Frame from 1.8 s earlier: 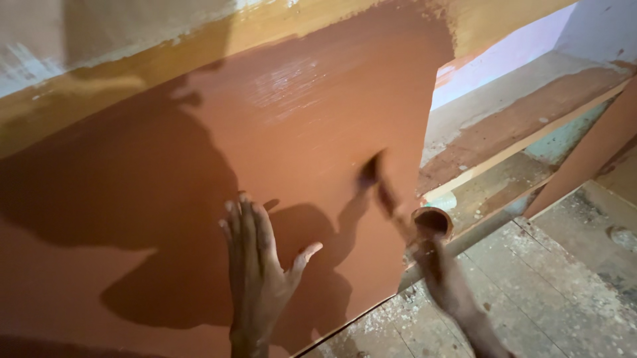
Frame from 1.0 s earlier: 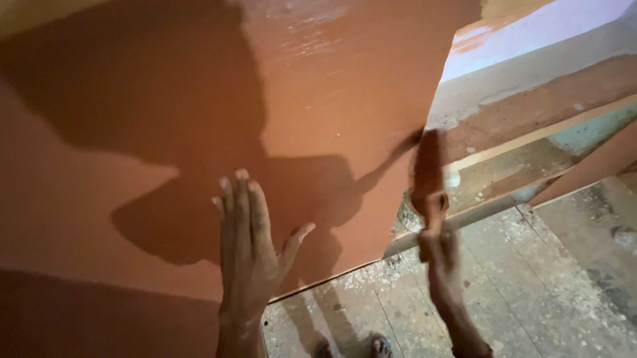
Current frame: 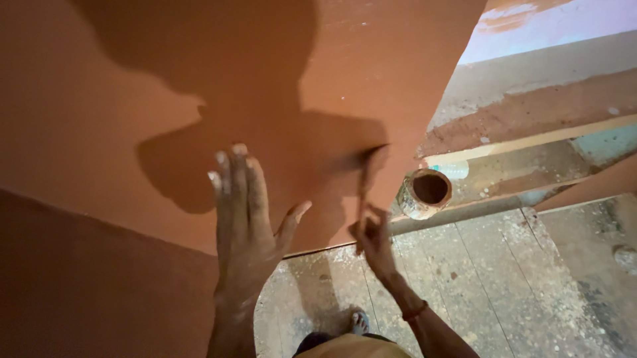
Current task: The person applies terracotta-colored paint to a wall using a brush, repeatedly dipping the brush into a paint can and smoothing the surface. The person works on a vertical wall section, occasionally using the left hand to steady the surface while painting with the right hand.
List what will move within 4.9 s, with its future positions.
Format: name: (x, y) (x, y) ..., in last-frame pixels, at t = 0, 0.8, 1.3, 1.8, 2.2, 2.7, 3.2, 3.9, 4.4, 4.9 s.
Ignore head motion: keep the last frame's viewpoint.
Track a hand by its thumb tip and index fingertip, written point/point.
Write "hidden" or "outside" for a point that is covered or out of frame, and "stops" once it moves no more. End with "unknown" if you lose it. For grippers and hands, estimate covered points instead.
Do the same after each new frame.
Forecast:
wooden-handled paintbrush: (363, 194) (406, 200) (326, 224) (406, 181) (344, 189) (403, 161) (418, 155) (279, 192) (435, 114) (262, 116)
left hand: (310, 208)/(250, 163) (317, 204)/(262, 158) (312, 204)/(254, 161) (313, 198)/(254, 155) (302, 194)/(238, 148) (299, 188)/(238, 139) (284, 185)/(216, 137) (246, 185)/(162, 129) (194, 188)/(86, 134) (117, 175)/outside
right hand: (359, 229)/(369, 209) (386, 237)/(401, 219) (347, 255)/(348, 232) (391, 226)/(404, 205) (370, 229)/(368, 204) (392, 215)/(408, 185) (420, 196)/(424, 166) (319, 226)/(311, 190) (402, 157)/(435, 127) (293, 184)/(298, 142)

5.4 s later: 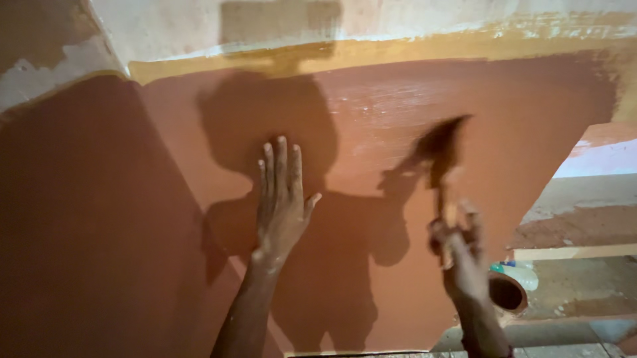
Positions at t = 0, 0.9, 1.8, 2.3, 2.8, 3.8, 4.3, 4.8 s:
wooden-handled paintbrush: (445, 187) (334, 186) (342, 207) (473, 215) (346, 247) (363, 250) (490, 252) (348, 283)
left hand: (323, 195)/(291, 146) (256, 191)/(234, 153) (277, 189)/(256, 154) (304, 198)/(281, 163) (332, 205)/(308, 171) (341, 226)/(319, 191) (340, 226)/(319, 190) (345, 230)/(326, 192)
right hand: (446, 234)/(456, 206) (351, 234)/(355, 202) (362, 256)/(362, 233) (458, 256)/(471, 232) (368, 271)/(366, 256) (383, 282)/(378, 261) (479, 276)/(484, 263) (372, 303)/(367, 283)

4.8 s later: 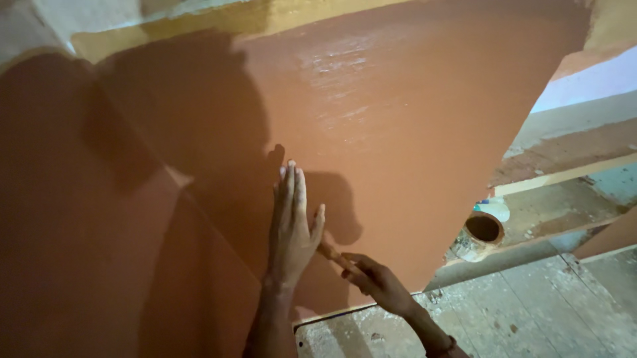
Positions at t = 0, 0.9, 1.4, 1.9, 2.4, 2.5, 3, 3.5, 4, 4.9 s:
wooden-handled paintbrush: (331, 254) (353, 245) (509, 202) (461, 177) (557, 123) (478, 140) outside (474, 123) (558, 82) (490, 83)
left hand: (322, 204)/(296, 168) (335, 204)/(312, 173) (317, 207)/(291, 168) (329, 159)/(322, 102) (320, 100)/(342, 43) (318, 86)/(345, 27) (320, 61)/(339, 5) (282, 28)/outside (283, 69)/outside (265, 96)/outside
right hand: (357, 268)/(350, 250) (379, 262)/(374, 251) (493, 220)/(507, 209) (474, 215)/(473, 187) (549, 172)/(566, 142) (501, 187)/(510, 156) outside (528, 171)/(529, 138) (566, 128)/(566, 108) (519, 129)/(517, 112)

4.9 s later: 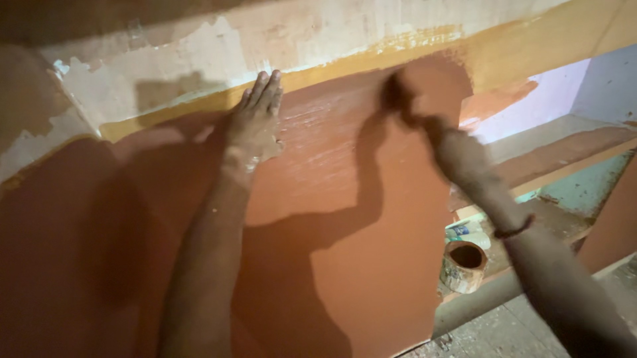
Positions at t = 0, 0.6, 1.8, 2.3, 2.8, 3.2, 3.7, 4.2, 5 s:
wooden-handled paintbrush: (409, 112) (496, 117) (390, 118) (489, 96) (362, 146) (509, 117) (359, 181) (504, 143) (466, 166)
left hand: (275, 142)/(279, 84) (286, 152)/(282, 84) (296, 163)/(282, 83) (295, 164)/(282, 84) (295, 165)/(285, 85) (296, 165)/(284, 86) (295, 165)/(285, 89) (296, 167)/(285, 90) (288, 158)/(289, 89)
right hand: (434, 133)/(431, 126) (507, 134)/(496, 123) (422, 138)/(416, 123) (499, 119)/(496, 104) (405, 171)/(398, 151) (514, 135)/(514, 125) (404, 201)/(394, 184) (506, 160)/(507, 149) (479, 184)/(477, 173)

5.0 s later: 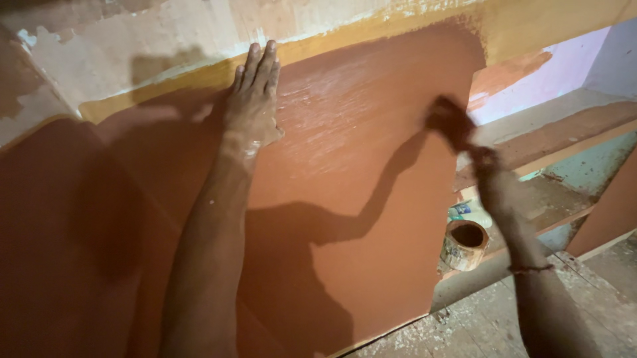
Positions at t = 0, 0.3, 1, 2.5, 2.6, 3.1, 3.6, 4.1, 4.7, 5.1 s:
wooden-handled paintbrush: (466, 142) (458, 144) (486, 155) (367, 205) (390, 184) (379, 169) (383, 151) (324, 172) (432, 116) (308, 180)
left hand: (275, 130)/(274, 51) (277, 132)/(272, 57) (277, 134)/(268, 56) (278, 135)/(268, 53) (278, 136)/(267, 54) (257, 121)/(265, 55) (236, 83)/(264, 53) (231, 89)/(266, 53) (231, 89)/(265, 55) (239, 93)/(265, 54)
right hand: (477, 162)/(477, 150) (464, 161)/(463, 155) (486, 173)/(491, 164) (399, 222)/(392, 208) (415, 207)/(410, 191) (395, 207)/(393, 182) (388, 183)/(392, 160) (346, 207)/(343, 175) (421, 144)/(435, 125) (348, 205)/(333, 179)

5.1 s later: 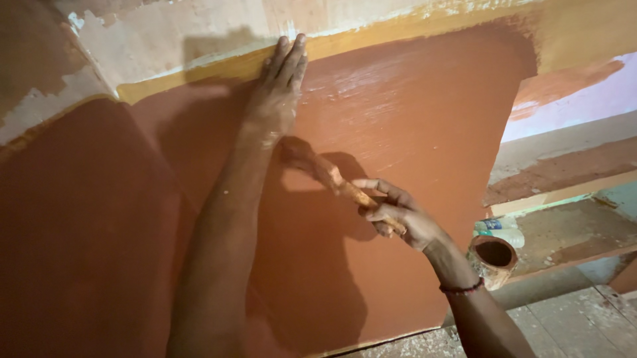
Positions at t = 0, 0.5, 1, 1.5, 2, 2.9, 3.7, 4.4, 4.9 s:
wooden-handled paintbrush: (336, 181) (466, 149) (339, 201) (428, 179) (366, 201) (386, 226) (378, 217) (406, 189) (542, 155)
left hand: (276, 86)/(306, 47) (268, 94)/(304, 51) (274, 95)/(305, 50) (280, 99)/(304, 52) (277, 106)/(299, 55) (291, 129)/(294, 58) (285, 109)/(307, 52) (286, 124)/(291, 54) (284, 130)/(288, 53)
right hand: (374, 212)/(362, 182) (454, 179)/(469, 157) (370, 231)/(361, 214) (427, 209)/(431, 194) (386, 234)/(378, 227) (406, 254)/(398, 244) (414, 248)/(408, 235) (434, 232)/(430, 218) (538, 184)/(543, 167)

